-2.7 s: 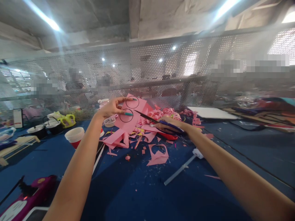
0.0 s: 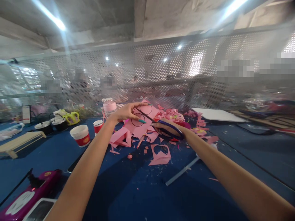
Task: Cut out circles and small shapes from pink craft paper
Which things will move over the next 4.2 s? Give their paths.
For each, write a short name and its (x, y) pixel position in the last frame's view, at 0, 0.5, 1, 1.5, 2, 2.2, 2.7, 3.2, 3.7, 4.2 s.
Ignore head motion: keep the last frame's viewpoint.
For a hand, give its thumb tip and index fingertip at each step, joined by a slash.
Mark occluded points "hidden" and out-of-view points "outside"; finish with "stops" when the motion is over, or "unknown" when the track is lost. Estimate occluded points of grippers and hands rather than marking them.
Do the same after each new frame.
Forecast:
blue-handled scissors: (158, 124) (158, 124) (158, 124) (159, 124) (158, 124) (158, 124) (156, 121) (160, 136) (144, 155) (175, 122)
pink paper with drawn circle: (146, 109) (147, 109) (147, 109) (148, 109) (148, 110) (148, 109) (143, 107) (136, 104) (126, 99) (132, 108)
pink paper square with drawn circle: (137, 126) (138, 126) (138, 126) (138, 126) (137, 126) (137, 126) (126, 176) (126, 176) (128, 173) (152, 139)
left hand: (141, 121)/(149, 104) (141, 121)/(149, 104) (142, 121)/(150, 103) (142, 122)/(150, 104) (141, 121)/(149, 103) (141, 122)/(149, 103) (139, 117)/(143, 100) (134, 102)/(134, 99) (123, 94)/(125, 96) (136, 108)/(137, 102)
right hand: (152, 124)/(161, 133) (152, 125)/(161, 133) (151, 124)/(161, 132) (151, 125)/(162, 131) (151, 127)/(163, 130) (151, 127)/(163, 130) (156, 126)/(170, 129) (145, 144)/(156, 145) (133, 168)/(141, 159) (170, 118)/(170, 125)

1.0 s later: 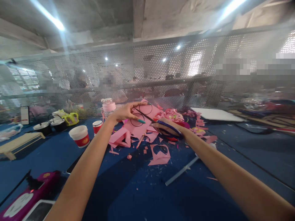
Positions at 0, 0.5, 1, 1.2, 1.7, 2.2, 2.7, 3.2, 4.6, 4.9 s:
blue-handled scissors: (158, 124) (158, 124) (158, 124) (157, 124) (155, 121) (160, 136) (144, 155) (174, 122) (178, 142) (179, 142)
pink paper with drawn circle: (147, 109) (147, 109) (147, 110) (147, 109) (142, 107) (136, 104) (125, 99) (131, 109) (164, 113) (163, 114)
pink paper square with drawn circle: (137, 126) (137, 126) (137, 126) (137, 126) (125, 176) (125, 176) (127, 173) (151, 139) stops
left hand: (141, 121)/(149, 103) (141, 122)/(149, 104) (140, 121)/(148, 103) (140, 122)/(149, 103) (139, 117)/(143, 100) (134, 102)/(134, 99) (123, 94)/(124, 97) (135, 108)/(136, 102) (163, 120)/(163, 105) (161, 116)/(164, 112)
right hand: (150, 124)/(161, 132) (150, 126)/(162, 131) (151, 127)/(162, 130) (151, 127)/(162, 129) (155, 126)/(169, 129) (144, 144)/(155, 145) (132, 168)/(140, 159) (169, 117)/(169, 125) (176, 137)/(166, 147) (175, 136)/(168, 147)

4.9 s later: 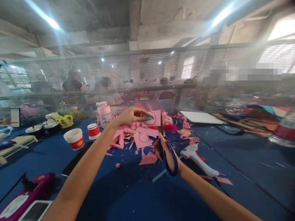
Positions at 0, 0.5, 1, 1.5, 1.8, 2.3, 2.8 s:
blue-handled scissors: (165, 142) (162, 145) (160, 145) (158, 150) stops
pink paper with drawn circle: (151, 118) (150, 118) (145, 124) (141, 126) (141, 126) (141, 127) (142, 130)
left hand: (148, 121)/(152, 117) (146, 124)/(147, 119) (141, 130)/(147, 125) (138, 131)/(145, 126) (138, 131)/(145, 126) (138, 132)/(145, 127) (137, 135)/(146, 130)
right hand: (161, 138)/(156, 148) (158, 142)/(154, 147) (157, 144)/(155, 152) (154, 147)/(155, 156) (153, 147)/(154, 157) (152, 147)/(154, 157) (154, 149)/(153, 157)

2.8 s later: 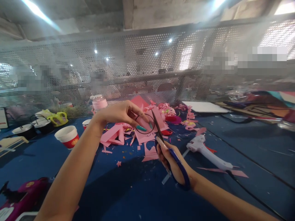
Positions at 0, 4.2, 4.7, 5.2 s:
left hand: (140, 130)/(150, 123) (140, 124)/(147, 122) (141, 123)/(147, 120) unknown

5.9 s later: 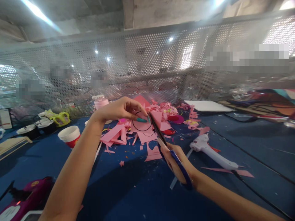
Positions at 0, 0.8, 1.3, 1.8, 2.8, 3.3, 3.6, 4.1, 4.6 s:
right hand: (159, 145)/(165, 157) (160, 145)/(162, 155) (161, 146)/(159, 154) (161, 145)/(162, 155) unknown

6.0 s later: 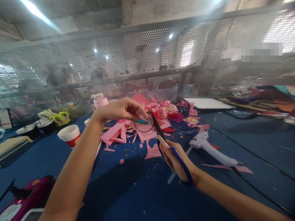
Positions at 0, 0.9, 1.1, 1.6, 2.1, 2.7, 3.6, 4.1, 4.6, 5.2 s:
pink paper with drawn circle: (144, 123) (143, 123) (143, 124) (141, 122) (141, 123) (142, 122) (143, 122) (138, 125) (138, 128) (138, 127)
left hand: (141, 122)/(148, 120) (141, 123)/(147, 121) (141, 123)/(146, 121) (138, 119)/(145, 118) (137, 120)/(145, 118) (140, 120)/(146, 110) (143, 123)/(142, 128) (137, 127)/(138, 133) (139, 129)/(137, 142) (138, 129)/(136, 140)

